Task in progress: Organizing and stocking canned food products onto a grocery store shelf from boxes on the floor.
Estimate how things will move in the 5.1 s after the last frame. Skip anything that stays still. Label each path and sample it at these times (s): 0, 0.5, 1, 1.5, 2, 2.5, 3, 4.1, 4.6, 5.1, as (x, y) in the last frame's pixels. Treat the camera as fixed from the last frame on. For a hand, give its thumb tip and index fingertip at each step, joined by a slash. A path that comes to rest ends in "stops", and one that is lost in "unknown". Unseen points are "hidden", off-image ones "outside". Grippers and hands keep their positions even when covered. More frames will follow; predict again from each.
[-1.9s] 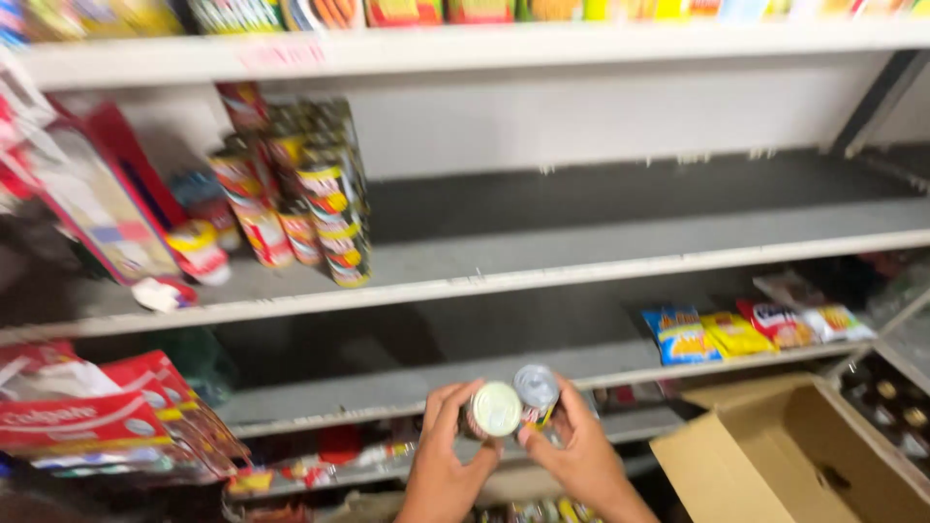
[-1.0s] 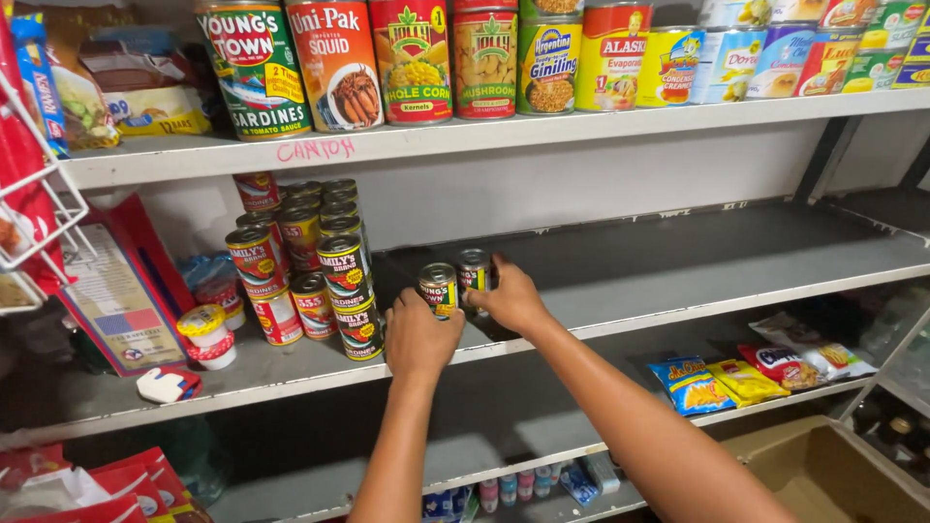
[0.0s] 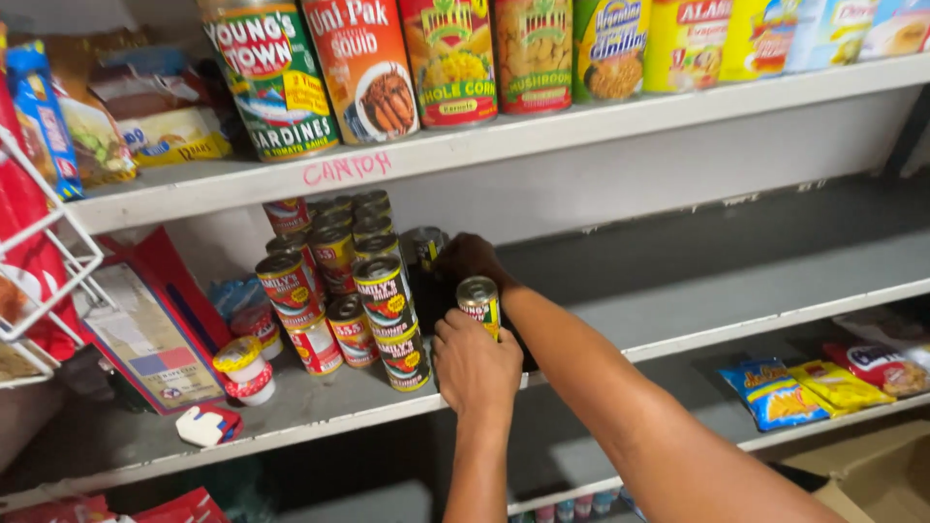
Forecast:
green Young's Town sardine can: (478, 307) (478, 308) (474, 309) (458, 257) (419, 209) (412, 215) (414, 213) hidden hidden hidden
left hand: (500, 332)/(463, 326) (499, 333)/(463, 330) (497, 333)/(458, 328) (494, 333)/(462, 329) (496, 332)/(466, 325) (494, 345)/(465, 323) (493, 333)/(469, 327) outside outside outside
right hand: (438, 268)/(450, 266) (430, 272)/(435, 270) (498, 310)/(485, 293) (453, 283)/(464, 255) (414, 229)/(425, 203) (406, 230)/(415, 207) (432, 255)/(457, 213) outside outside outside

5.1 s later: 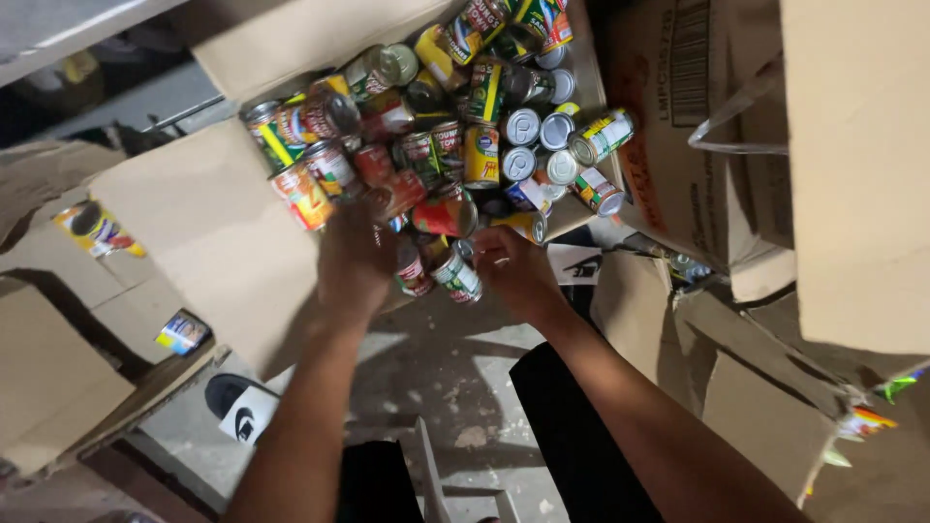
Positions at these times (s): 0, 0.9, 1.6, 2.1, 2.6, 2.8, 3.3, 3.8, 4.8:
red Family's sardine can: (384, 115) (390, 115) (418, 217) (414, 309) outside outside hidden hidden hidden
left hand: (383, 224)/(378, 213) (391, 140)/(400, 107) (415, 261)/(415, 245) (413, 350)/(393, 337) outside outside unknown
right hand: (481, 254)/(480, 237) (493, 234)/(492, 217) (455, 235)/(444, 226) (441, 322)/(428, 264) outside/(393, 454) outside unknown

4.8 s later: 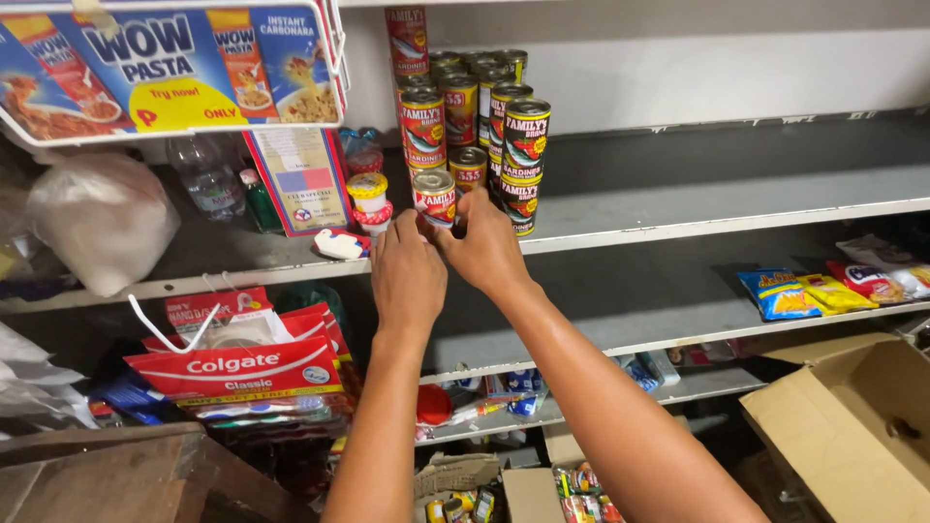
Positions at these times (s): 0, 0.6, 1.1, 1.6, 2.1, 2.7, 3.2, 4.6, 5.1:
red Family's sardine can: (407, 39) (407, 39) (407, 39) (421, 59) (437, 46) (438, 145) (437, 151) (354, 195) hidden
left hand: (427, 239)/(413, 213) (428, 239)/(415, 213) (427, 236)/(415, 210) (445, 249)/(435, 225) (434, 248)/(431, 231) (451, 225)/(419, 210) (447, 228)/(414, 206) unknown
right hand: (437, 231)/(466, 208) (441, 230)/(465, 208) (418, 98)/(441, 65) (408, 22)/(409, 13) (435, 25)/(456, 6) (428, 142)/(463, 107) (424, 149)/(461, 111) outside outside

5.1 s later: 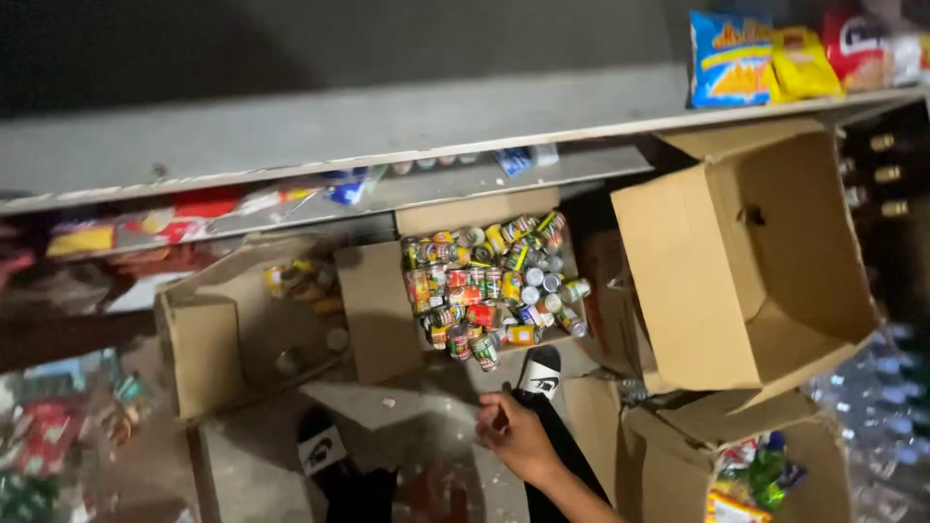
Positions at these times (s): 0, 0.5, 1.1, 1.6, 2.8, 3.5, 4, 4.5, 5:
green Young's Town sardine can: hidden (478, 283) (478, 283) (478, 283) (491, 294) (456, 335) (444, 363) (434, 376) (449, 364)
green Young's Town sardine can: hidden (493, 283) (493, 283) (493, 283) (493, 283) (487, 286) (479, 280) (520, 294) (512, 346)
right hand: (481, 433)/(483, 408) (492, 413)/(493, 402) (513, 386)/(512, 375) (535, 348)/(538, 343) (513, 289)/(513, 278) (497, 283)/(498, 269) (485, 298)/(480, 269) (518, 308)/(527, 290) (533, 347)/(521, 316)

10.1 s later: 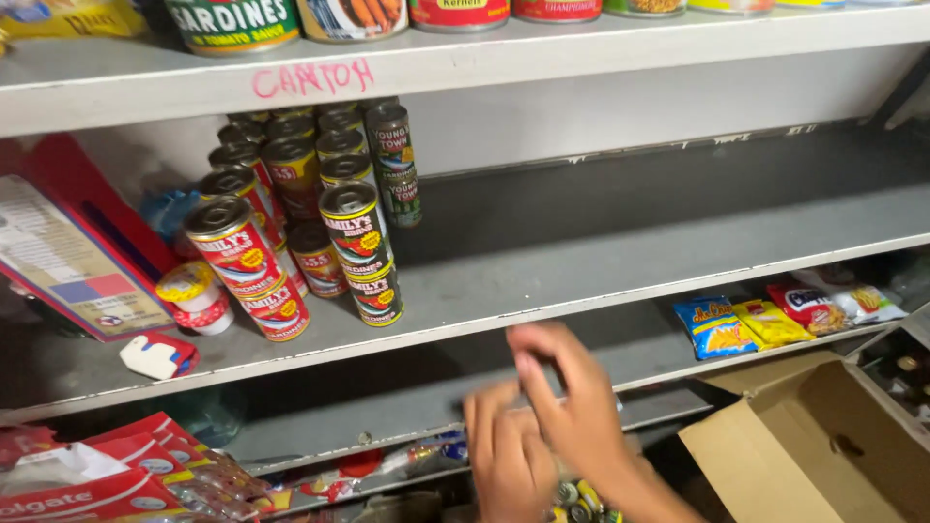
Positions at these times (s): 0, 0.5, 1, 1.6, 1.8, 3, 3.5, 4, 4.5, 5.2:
green sardine can with pull tab: hidden hidden hidden (572, 488) (572, 488) (590, 509) outside outside outside outside
green Young's Town sardine can with pull tab: hidden hidden hidden (620, 503) (620, 503) (628, 498) (621, 514) outside outside (625, 510)
right hand: (521, 362)/(518, 338) outside outside outside outside (621, 514)/(626, 490) outside/(620, 519) outside outside outside/(629, 495)

